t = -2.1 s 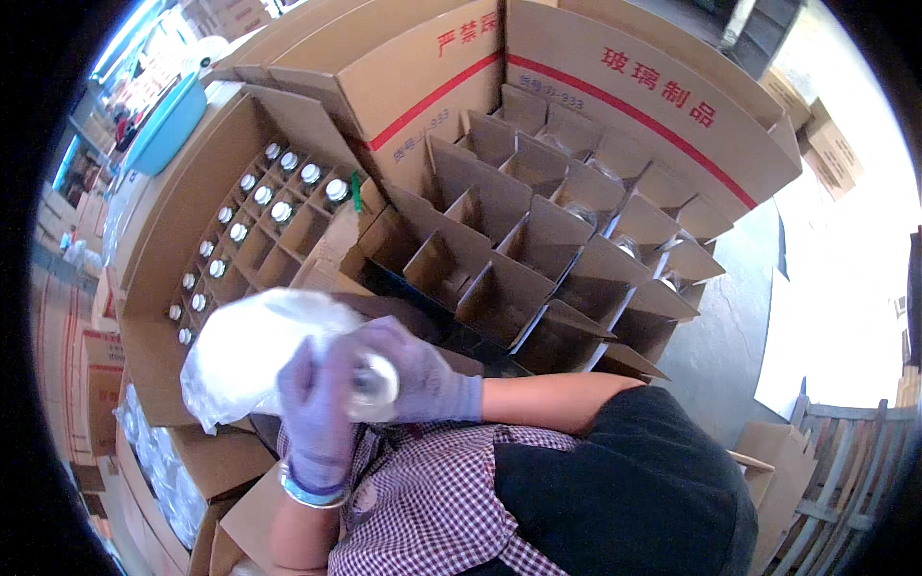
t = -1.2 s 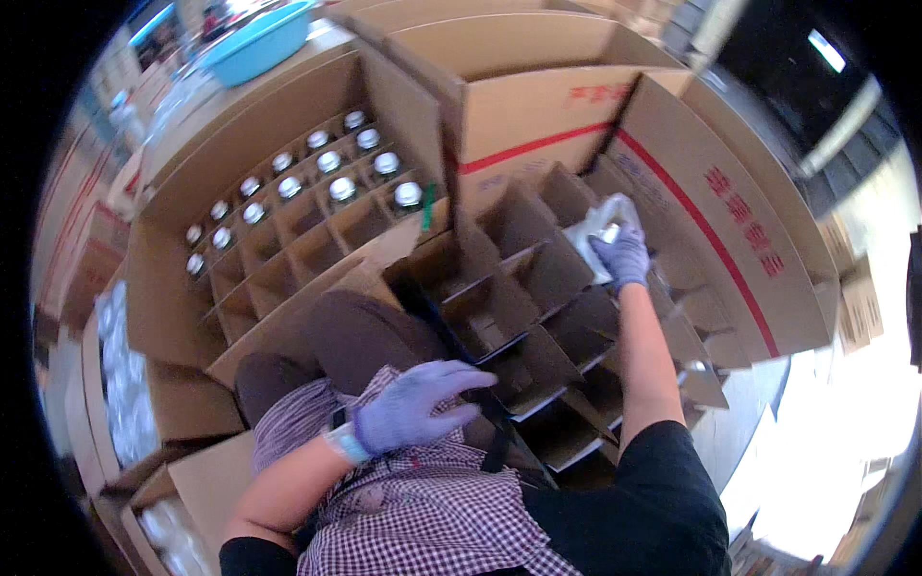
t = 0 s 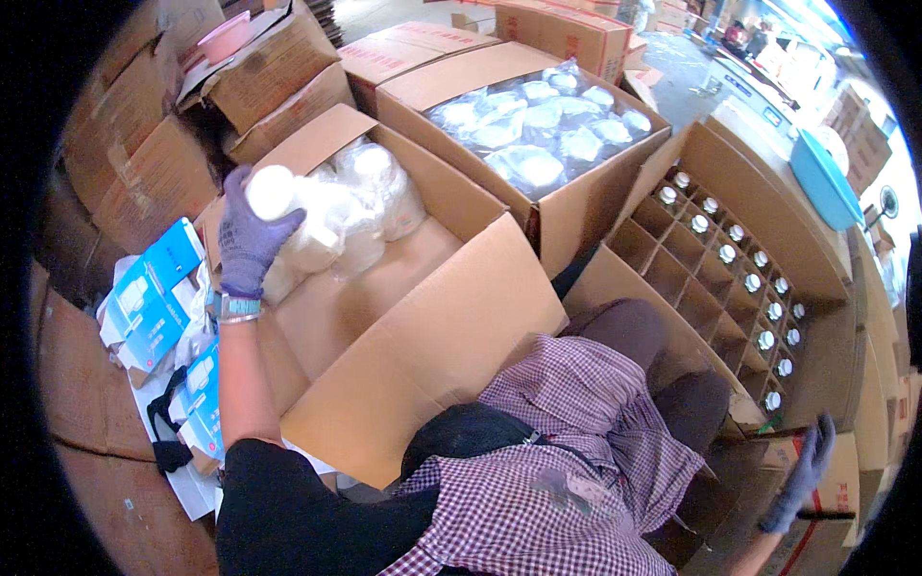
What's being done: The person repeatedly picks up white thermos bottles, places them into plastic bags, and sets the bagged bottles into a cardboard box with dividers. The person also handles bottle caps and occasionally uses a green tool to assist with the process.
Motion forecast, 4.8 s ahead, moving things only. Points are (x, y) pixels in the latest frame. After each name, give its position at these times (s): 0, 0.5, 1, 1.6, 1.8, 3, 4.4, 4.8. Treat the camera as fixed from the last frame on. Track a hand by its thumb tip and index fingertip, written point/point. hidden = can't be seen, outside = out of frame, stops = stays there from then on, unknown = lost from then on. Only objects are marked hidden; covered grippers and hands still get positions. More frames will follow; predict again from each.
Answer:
cream thermos with handle: (300, 228) (614, 377) (607, 361) (593, 291) (646, 306) (776, 400) (758, 454) (654, 435)
cream thermos cap: (271, 192) (674, 445) (672, 426) (744, 365) (758, 351) stops
cream thermos base with black center: hidden hidden hidden hidden hidden (722, 282) hidden (670, 297)
silver glass thermos liner: (764, 341) (764, 341) (764, 341) (764, 341) (764, 341) (764, 341) (770, 375) (597, 416)
left hand: (303, 211)/(259, 169) (630, 464)/(697, 414) (552, 305)/(550, 299) (536, 248)/(547, 246) (579, 273)/(575, 241) (717, 271)/(718, 257) (751, 381)/(803, 313) (579, 411)/(610, 353)
right hand: (807, 436)/(819, 421) (632, 437)/(689, 397) (668, 425)/(682, 400) (736, 322)/(759, 308) (719, 334)/(686, 329) (741, 464)/(773, 460) (780, 508)/(790, 496) (725, 437)/(730, 418)

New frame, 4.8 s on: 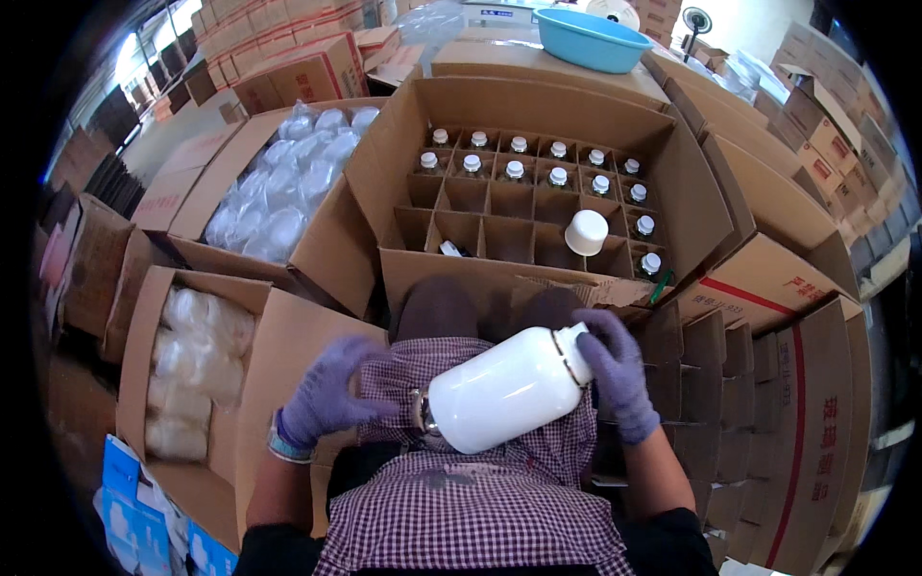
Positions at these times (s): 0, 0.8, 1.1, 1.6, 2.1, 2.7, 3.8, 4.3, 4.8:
cream thermos with handle: (504, 389) (453, 414) (454, 403) (444, 394) (427, 400) (407, 411) (391, 288) (392, 294) (485, 361)
cream thermos cap: (585, 232) (585, 232) (585, 232) (585, 232) (585, 232) (585, 232) (492, 290) (492, 347) (491, 414)
silver glass thermos liner: (424, 412) (475, 413) (521, 413) (508, 407) (495, 413) (454, 418) hidden hidden hidden
right hand: (585, 342)/(581, 319) (484, 474)/(498, 377) (474, 464)/(505, 351) (458, 454)/(496, 340) (439, 451)/(484, 359) (443, 472)/(419, 378) (496, 304)/(498, 259) (488, 392)/(525, 308) (506, 348)/(513, 295)

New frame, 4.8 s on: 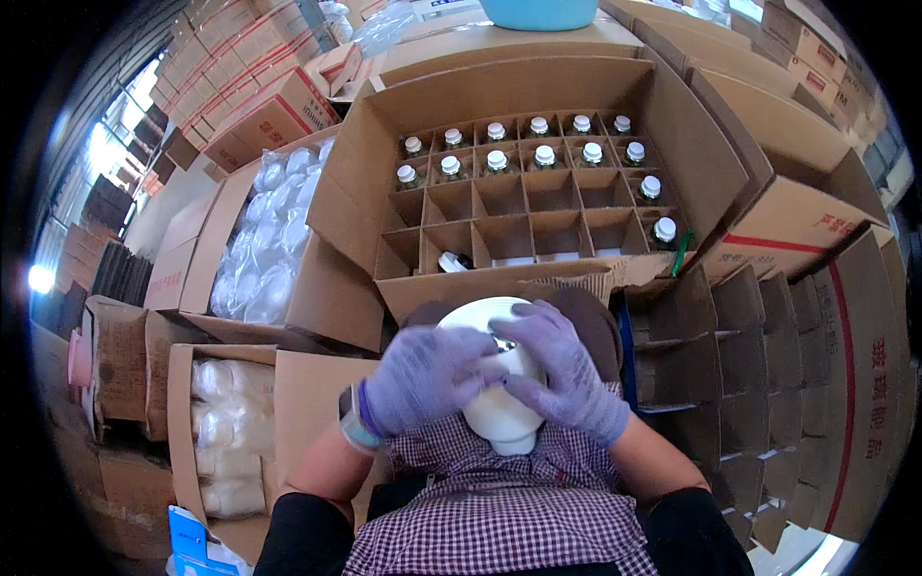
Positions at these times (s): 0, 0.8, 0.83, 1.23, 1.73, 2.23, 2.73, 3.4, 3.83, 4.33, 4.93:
cream thermos with handle: (500, 386) (497, 371) (499, 372) (508, 410) (508, 410) (508, 410) (508, 410) (508, 410) (493, 368) (489, 395) (496, 370)
cream thermos cap: (513, 442) (505, 436) (506, 437) (511, 443) (511, 443) (511, 443) (511, 443) (511, 443) (508, 444) (516, 462) (506, 453)
cream thermos base with black center: (454, 262) (423, 223) (416, 228) (441, 329) (432, 346) (420, 313) (454, 300) (434, 266) (483, 296) (474, 322) (483, 298)
left hand: (485, 356)/(480, 344) (387, 211)/(396, 200) (361, 207)/(379, 199) (445, 363)/(425, 286) (426, 401)/(435, 302) (417, 410)/(429, 306) (496, 386)/(473, 316) (442, 348)/(417, 270) (456, 309)/(475, 291) (428, 374)/(475, 346) (447, 309)/(446, 294)
right hand: (512, 379)/(510, 319) (536, 345)/(533, 299) (538, 335)/(539, 288) (464, 381)/(461, 298) (452, 370)/(459, 292) (432, 342)/(446, 260) (449, 303)/(457, 250) (426, 298)/(448, 235) (510, 300)/(494, 282) (514, 328)/(491, 335) (517, 317)/(500, 292)

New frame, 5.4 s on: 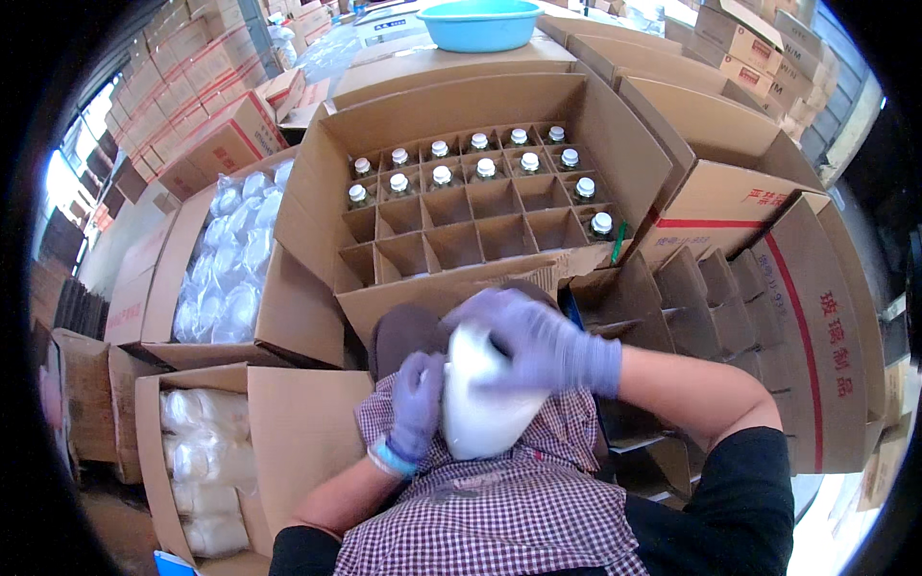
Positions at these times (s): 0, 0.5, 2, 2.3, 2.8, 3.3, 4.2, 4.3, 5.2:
cream thermos with handle: (490, 396) (515, 395) (461, 404) (481, 426) (499, 423) (472, 360) stops
cream thermos base with black center: (487, 338) hidden (483, 372) (499, 403) (544, 383) (462, 298) hidden hidden hidden
green pronged tool: (618, 242) (618, 242) (628, 216) (582, 345) (549, 372) (606, 197) (610, 238) (623, 249) (623, 249)
clear plastic bag: hidden hidden hidden hidden hidden hidden (234, 322) (234, 322) (294, 97)
left hand: (453, 372)/(450, 364) (515, 422)/(480, 368) (410, 401)/(435, 375) (436, 400)/(465, 373) (472, 423)/(476, 375) (459, 370)/(436, 339) (216, 464)/(214, 461) (226, 449)/(218, 451) unknown
right hand: (478, 384)/(456, 326) (517, 362)/(497, 328) (624, 221)/(636, 217) (591, 366)/(578, 344) (552, 383)/(557, 360) (601, 211)/(607, 203) (619, 228)/(622, 212) (647, 231)/(650, 212) (380, 375)/(401, 200)

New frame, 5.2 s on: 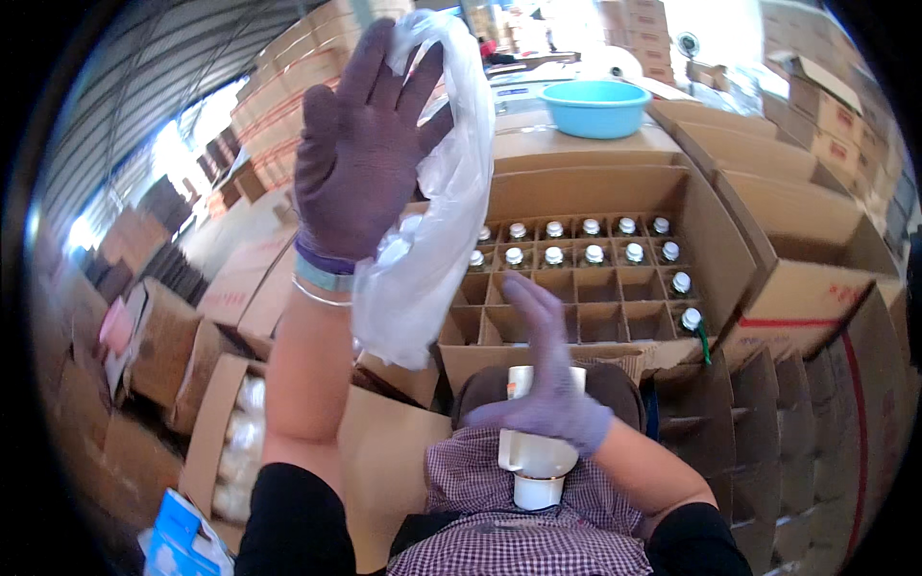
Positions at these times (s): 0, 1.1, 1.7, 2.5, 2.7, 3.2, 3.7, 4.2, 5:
cream thermos with handle: (542, 432) (531, 424) (592, 398) (783, 387) (790, 379) hidden hidden hidden hidden
cream thermos cap: (537, 491) (529, 497) (579, 450) hidden hidden hidden hidden hidden hidden
clear plastic bag: (439, 194) (512, 339) (537, 352) (778, 384) (786, 380) hidden hidden hidden hidden
pale lavender thermos with handle: (347, 352) (347, 352) (347, 352) (347, 352) (347, 352) (347, 352) (347, 352) (347, 352) (370, 396)
pale lavender thermos cap: (349, 341) (349, 341) (349, 341) (349, 341) (349, 341) (349, 341) (349, 341) (349, 341) (370, 387)
cardboard box of bagged lavender thermoses: (345, 303) (345, 303) (345, 303) (345, 303) (345, 303) (345, 303) (345, 303) (349, 308) (348, 324)
left hand: (289, 93)/(385, 30) (484, 378)/(487, 379) (504, 381)/(530, 376) (477, 431)/(480, 413) (435, 435)/(435, 416) (398, 434)/(391, 415) (362, 405)/(336, 381) (349, 373)/(339, 369) (382, 402)/(361, 363)
right hand: (467, 417)/(512, 285) (579, 378)/(576, 367) (549, 490)/(578, 441) (785, 376)/(811, 376) (799, 358)/(810, 359) (788, 378)/(801, 369) (675, 347)/(680, 325) (493, 433)/(480, 418) (498, 429)/(484, 413)

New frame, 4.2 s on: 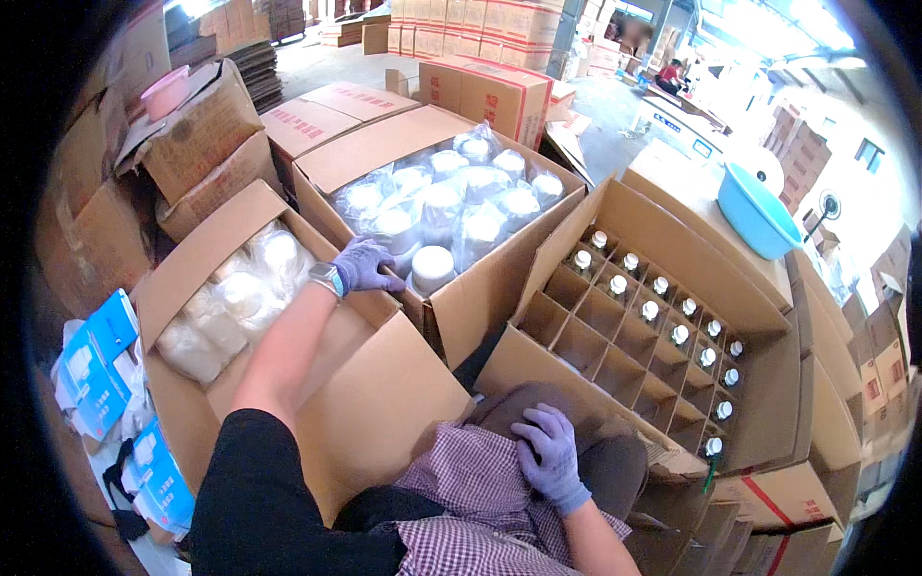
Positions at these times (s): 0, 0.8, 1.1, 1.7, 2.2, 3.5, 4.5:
pale lavender thermos with handle: (432, 281) (425, 337) (448, 319) (586, 485) (548, 354) (646, 462) (707, 502)
pale lavender thermos cap: (432, 265) (422, 322) (431, 279) (616, 514) (699, 404) stops
pale lavender thermos base with black center: hidden hidden hidden hidden hidden (616, 373) (699, 404)
cardboard box of bagged lavender thermoses: (439, 219) (440, 241) (440, 241) (440, 241) (440, 241) (440, 241) hidden
left hand: (397, 285)/(387, 273) (423, 343)/(424, 288) (438, 320)/(428, 249) (470, 480)/(463, 425) (461, 321)/(468, 308) (611, 364)/(612, 356) (734, 445)/(720, 451)
right hand: (522, 445)/(521, 426) (528, 444)/(527, 423) (529, 442)/(540, 409) (617, 508)/(623, 491) (682, 397)/(702, 384) (594, 533)/(646, 484) (633, 548)/(675, 531)

